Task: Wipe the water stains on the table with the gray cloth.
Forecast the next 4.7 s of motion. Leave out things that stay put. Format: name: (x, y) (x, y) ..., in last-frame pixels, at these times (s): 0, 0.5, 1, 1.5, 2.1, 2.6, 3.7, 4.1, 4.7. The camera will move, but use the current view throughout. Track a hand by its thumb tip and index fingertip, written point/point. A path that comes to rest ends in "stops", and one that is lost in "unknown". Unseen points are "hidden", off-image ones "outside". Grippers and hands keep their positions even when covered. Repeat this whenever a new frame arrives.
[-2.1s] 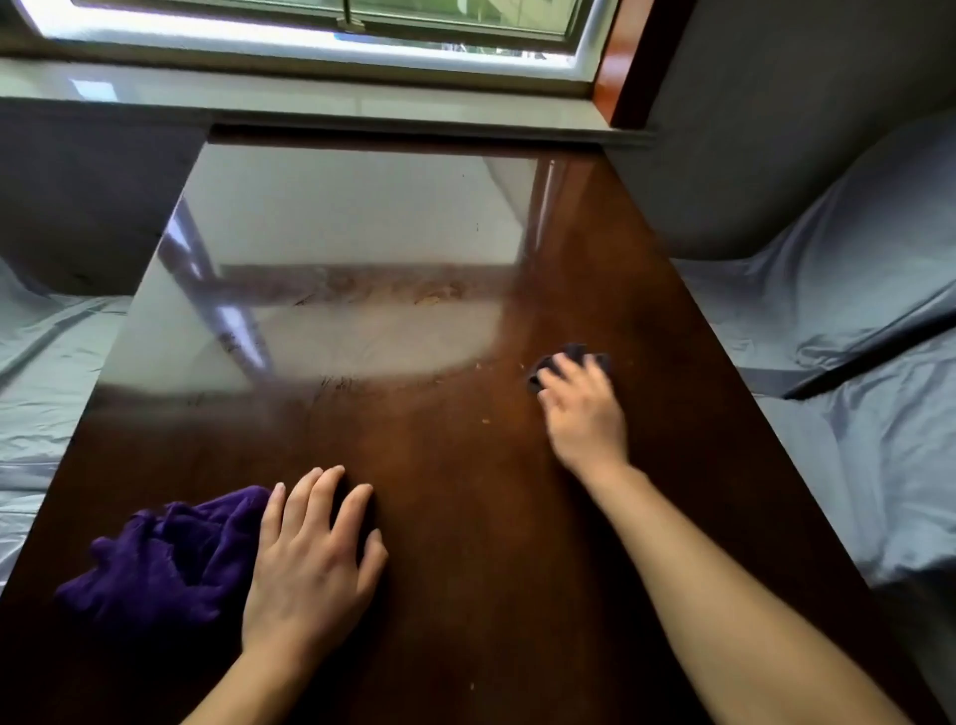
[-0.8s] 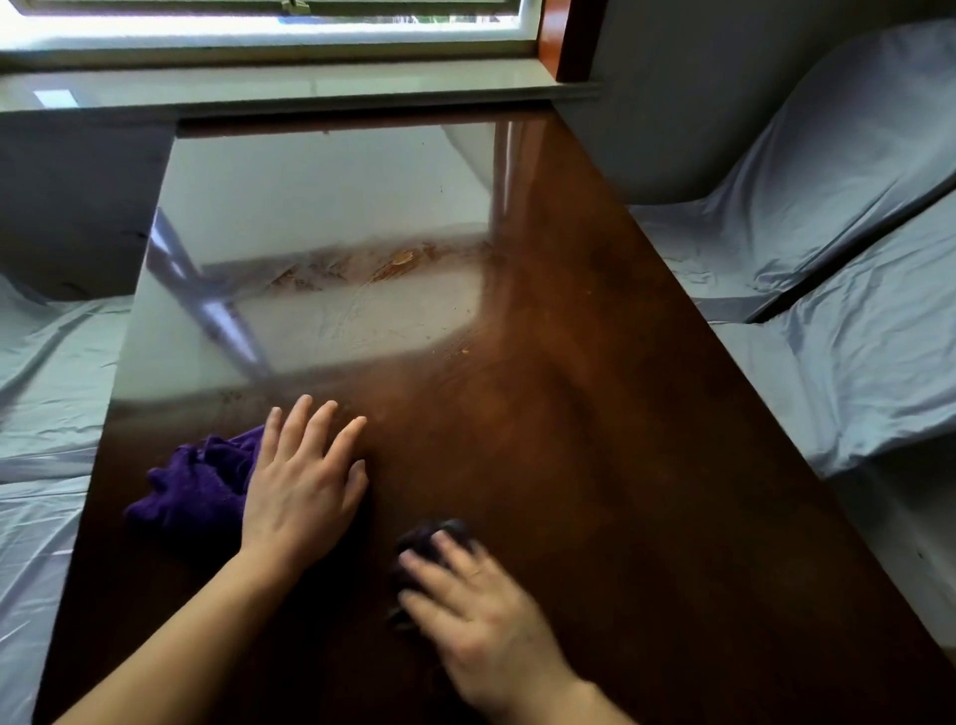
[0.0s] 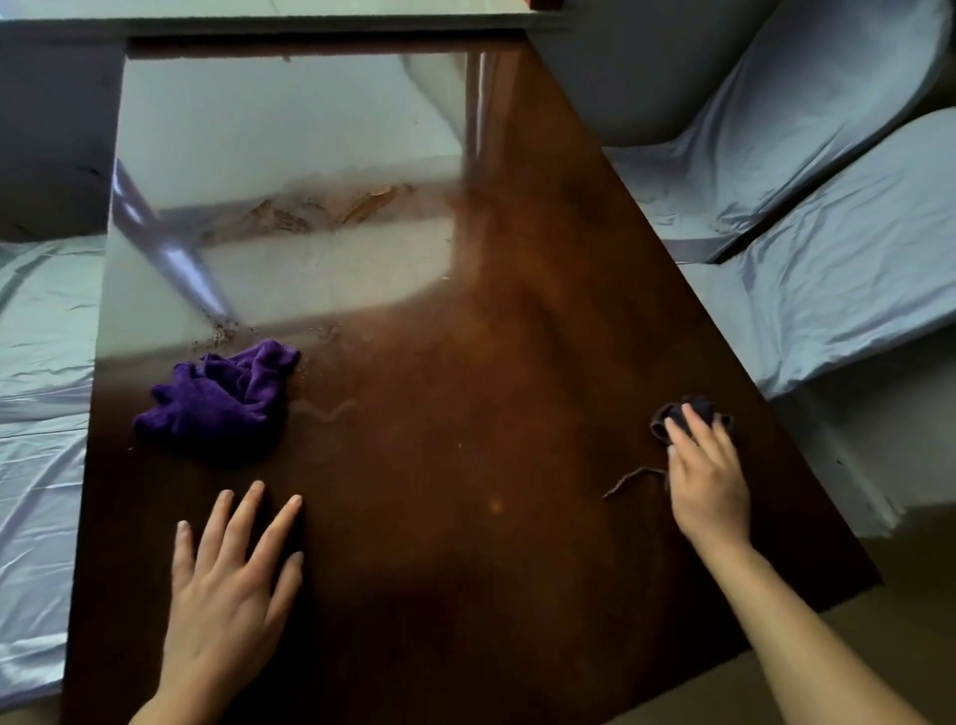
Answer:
dark gray cloth: (690, 428) (598, 564) (255, 620) (193, 705) (150, 608) (207, 502) (284, 451) (394, 353) (356, 246)
purple cloth: (218, 399) (218, 399) (218, 399) (218, 399) (218, 399) (218, 399) (208, 378) (310, 347) (310, 375)
left hand: (303, 555)/(291, 503) (282, 568)/(280, 507) (160, 666)/(173, 594) (130, 689)/(145, 614) (91, 673)/(106, 603) (179, 627)/(179, 579) (229, 388)/(208, 382) (329, 365)/(307, 343) (222, 373)/(208, 351)
right hand: (683, 447)/(679, 425) (595, 605)/(584, 563) (256, 697)/(237, 664) outside (148, 699)/(123, 677) (217, 537)/(195, 520) (311, 475)/(286, 478) (425, 363)/(398, 353) (384, 256)/(368, 244)

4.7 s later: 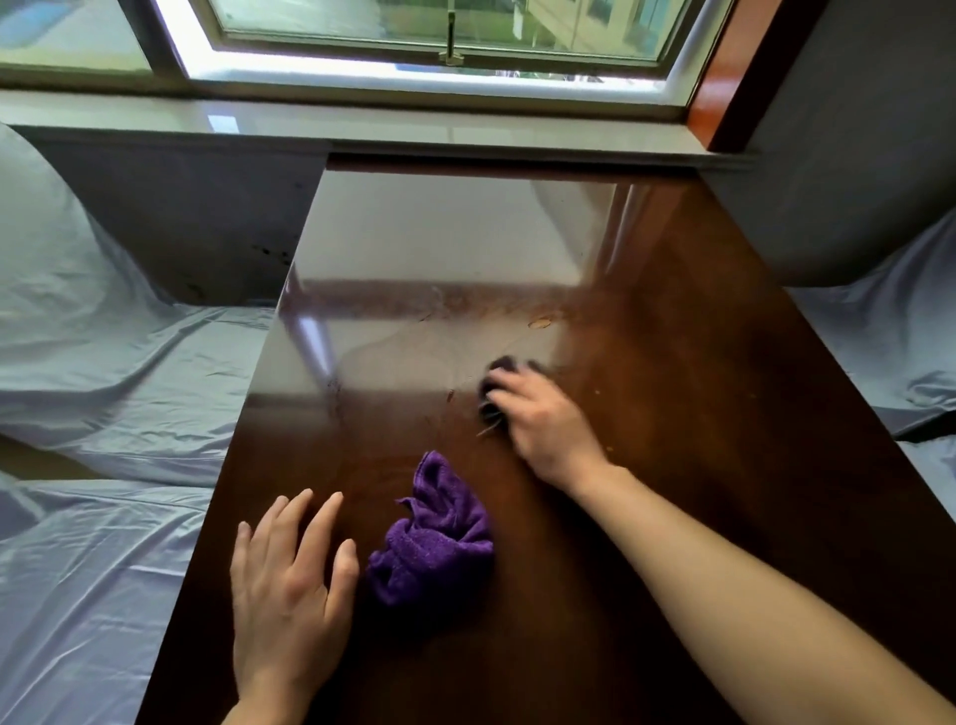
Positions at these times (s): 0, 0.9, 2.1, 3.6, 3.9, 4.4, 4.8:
dark gray cloth: (509, 389) (532, 335) (419, 326) outside (740, 659) outside (363, 505)
purple cloth: (433, 538) (433, 538) (433, 538) (433, 538) (433, 538) (433, 538) (475, 537)
left hand: (345, 545)/(333, 501) (340, 539)/(328, 502) (335, 543)/(326, 504) outside outside outside outside
right hand: (540, 407)/(522, 388) (501, 347)/(520, 325) (424, 331)/(426, 316) outside (740, 698)/(766, 660) outside/(331, 717) (388, 498)/(392, 492)

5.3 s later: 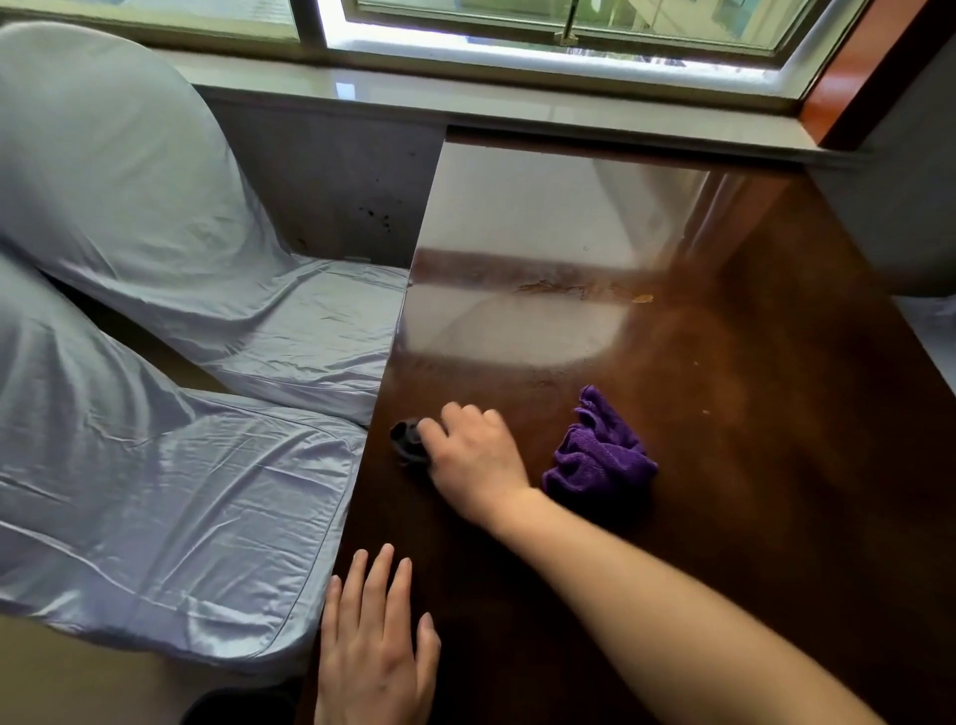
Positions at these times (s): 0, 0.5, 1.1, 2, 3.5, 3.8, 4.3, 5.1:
dark gray cloth: (421, 441) (417, 433) (517, 405) (494, 425) (591, 401) (558, 395) (625, 367) (660, 440)
purple cloth: (600, 454) (600, 454) (600, 454) (575, 454) (559, 456) stops
left hand: (416, 616)/(394, 568) (418, 617)/(399, 565) (423, 620)/(403, 569) (422, 623)/(402, 573) (492, 510)/(472, 466) (492, 497)/(471, 454) stops
right hand: (442, 450)/(442, 444) (443, 446)/(421, 425) (523, 417)/(535, 402) (485, 438)/(506, 387) (606, 420)/(588, 389) (562, 406)/(542, 393) (626, 343)/(617, 331) (648, 483)/(642, 456)

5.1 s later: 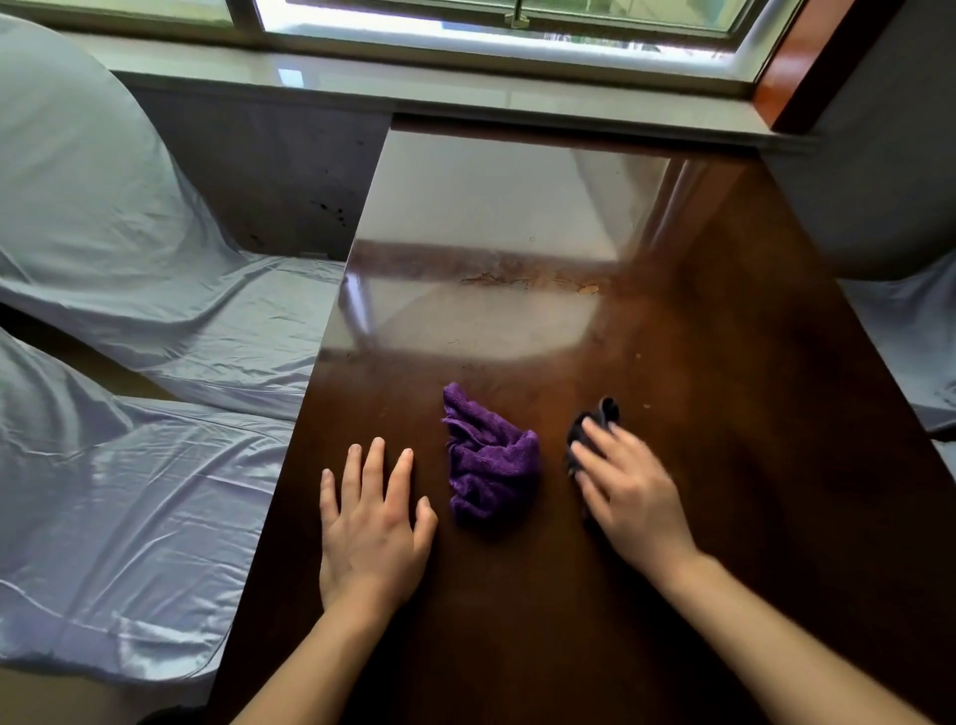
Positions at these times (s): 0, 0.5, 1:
dark gray cloth: (595, 438) (424, 584) (391, 412)
left hand: (421, 504)/(402, 459) (352, 533)/(354, 491) (340, 543)/(339, 498)
right hand: (582, 483)/(577, 455) (405, 644)/(398, 617) (363, 447)/(378, 410)

